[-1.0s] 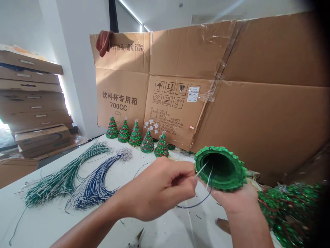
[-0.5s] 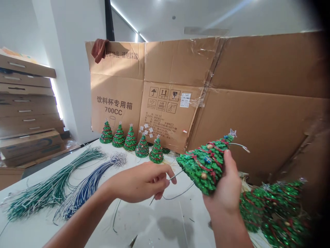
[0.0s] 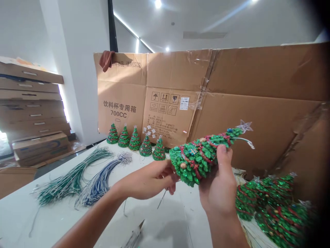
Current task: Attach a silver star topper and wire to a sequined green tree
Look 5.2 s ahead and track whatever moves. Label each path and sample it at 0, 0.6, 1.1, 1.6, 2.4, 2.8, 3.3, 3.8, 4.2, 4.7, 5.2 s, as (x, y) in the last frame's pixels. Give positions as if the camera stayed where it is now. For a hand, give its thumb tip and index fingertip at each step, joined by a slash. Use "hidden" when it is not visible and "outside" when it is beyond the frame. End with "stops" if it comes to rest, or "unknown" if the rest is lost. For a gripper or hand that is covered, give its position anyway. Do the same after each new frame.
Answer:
sequined green tree with star: (202, 157) outside outside outside outside outside outside outside outside outside outside
thin blue and white wire: (163, 196) outside outside outside outside outside outside outside outside outside outside
left hand: (177, 181)/(177, 184) outside outside outside outside outside outside outside outside outside outside

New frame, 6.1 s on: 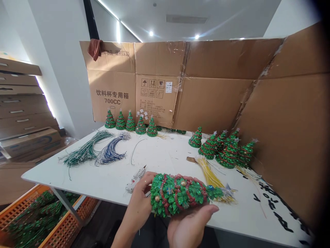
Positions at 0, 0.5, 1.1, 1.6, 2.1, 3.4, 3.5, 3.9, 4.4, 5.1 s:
thin blue and white wire: (140, 231) hidden hidden (152, 197) (155, 207) (153, 203) (153, 201) (153, 200) (159, 203) hidden
left hand: (166, 190)/(168, 182) (161, 196)/(164, 197) (160, 195)/(158, 199) (164, 189)/(169, 187) (164, 187)/(165, 194) (154, 179)/(147, 193) (153, 180)/(145, 194) (152, 179)/(147, 195) (163, 199)/(157, 206) (164, 192)/(163, 201)
right hand: (215, 201)/(196, 177) (219, 201)/(194, 182) (216, 199)/(194, 180) (218, 194)/(196, 176) (214, 186)/(194, 178) (213, 190)/(196, 178) (213, 189)/(196, 178) (212, 187)/(195, 178) (217, 190)/(199, 178) (219, 197)/(198, 182)

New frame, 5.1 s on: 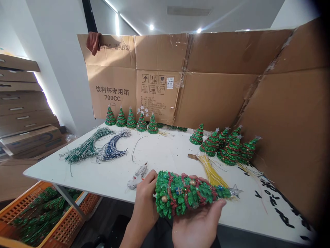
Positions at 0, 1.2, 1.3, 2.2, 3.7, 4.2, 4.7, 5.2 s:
sequined green tree with star: (186, 193) (186, 193) (186, 193) (187, 193) (171, 173) (122, 151) (117, 152) (125, 155)
thin blue and white wire: hidden hidden hidden hidden (135, 210) (112, 205) stops
white hot glue gun: (137, 176) (137, 176) (137, 176) (137, 176) (137, 176) (135, 181) (158, 169) (161, 174)
left hand: (166, 189)/(165, 198) (168, 189)/(175, 181) (167, 189)/(175, 181) (172, 191)/(176, 180) (149, 179)/(157, 174) (108, 169)/(112, 161) (106, 170)/(105, 160) (114, 172)/(114, 158)
right hand: (223, 194)/(201, 179) (222, 194)/(199, 179) (222, 194)/(199, 179) (218, 196)/(206, 178) (206, 178)/(188, 166) (139, 191)/(139, 181) (160, 174)/(155, 171) (165, 177)/(155, 173)

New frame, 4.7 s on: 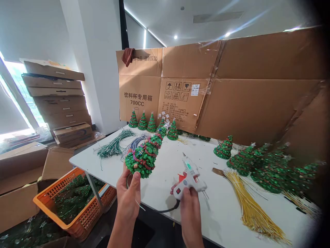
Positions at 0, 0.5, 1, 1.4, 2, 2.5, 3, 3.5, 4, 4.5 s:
sequined green tree with star: (145, 155) (154, 159) (162, 163) (163, 163) (164, 164) (164, 164) (164, 164) (164, 163) (153, 157) (164, 162)
thin blue and white wire: (139, 205) (140, 206) (146, 208) (147, 210) (148, 210) (148, 210) (148, 210) (148, 209) (142, 204) (149, 210)
white hot glue gun: (189, 179) (198, 187) (200, 188) (199, 188) (200, 189) (200, 189) (200, 189) (200, 189) (185, 182) (170, 188)
left hand: (137, 170)/(134, 161) (144, 173)/(143, 160) (152, 179)/(152, 165) (154, 179)/(155, 167) (155, 179)/(155, 165) (156, 179)/(157, 167) (156, 178)/(156, 167) (156, 178)/(157, 166) (140, 170)/(142, 163) (151, 175)/(149, 164)
right hand: (187, 185)/(180, 181) (194, 190)/(183, 182) (194, 190)/(184, 184) (191, 189)/(181, 185) (191, 188)/(182, 187) (191, 189)/(181, 188) (191, 188)/(181, 188) (191, 190)/(181, 189) (178, 188)/(179, 183) (168, 192)/(170, 188)

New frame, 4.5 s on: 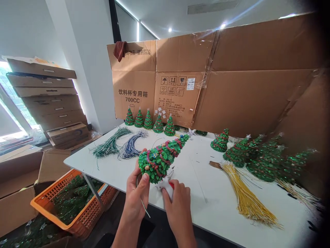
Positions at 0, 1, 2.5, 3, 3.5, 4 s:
sequined green tree with star: (160, 158) (196, 191) (199, 194) stops
thin blue and white wire: (144, 207) (157, 217) (156, 222) (158, 223) stops
left hand: (146, 172)/(144, 161) (174, 196)/(180, 191) (170, 186)/(169, 191) (171, 185)/(170, 190) stops
right hand: (165, 187)/(167, 183) (236, 197)/(217, 177) (235, 195)/(220, 179) stops

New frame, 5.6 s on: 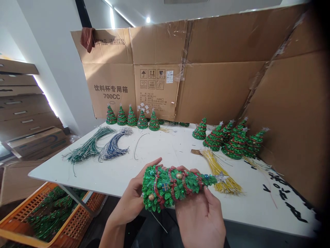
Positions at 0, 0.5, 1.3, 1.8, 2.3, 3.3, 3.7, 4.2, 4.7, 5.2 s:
sequined green tree with star: (172, 185) (169, 188) (166, 190) (164, 191) (164, 191) (165, 190) (164, 189) (163, 190) (165, 190) (168, 187)
thin blue and white wire: (159, 221) (156, 218) (155, 220) (151, 223) (149, 225) (151, 225) (148, 223) (147, 226) (152, 223) (158, 220)
left hand: (160, 195)/(168, 179) (159, 191)/(163, 164) (155, 192)/(161, 160) (155, 178)/(158, 158) (154, 179)/(157, 158) (157, 180)/(159, 159) (154, 174)/(152, 154) (155, 174)/(155, 156) (149, 189)/(156, 159) (150, 184)/(158, 178)
right hand: (207, 183)/(196, 173) (204, 184)/(191, 173) (198, 186)/(186, 173) (197, 187)/(184, 176) (197, 186)/(184, 175) (197, 188)/(186, 177) (197, 186)/(187, 172) (197, 185)/(183, 170) (196, 183)/(182, 170) (195, 188)/(188, 171)

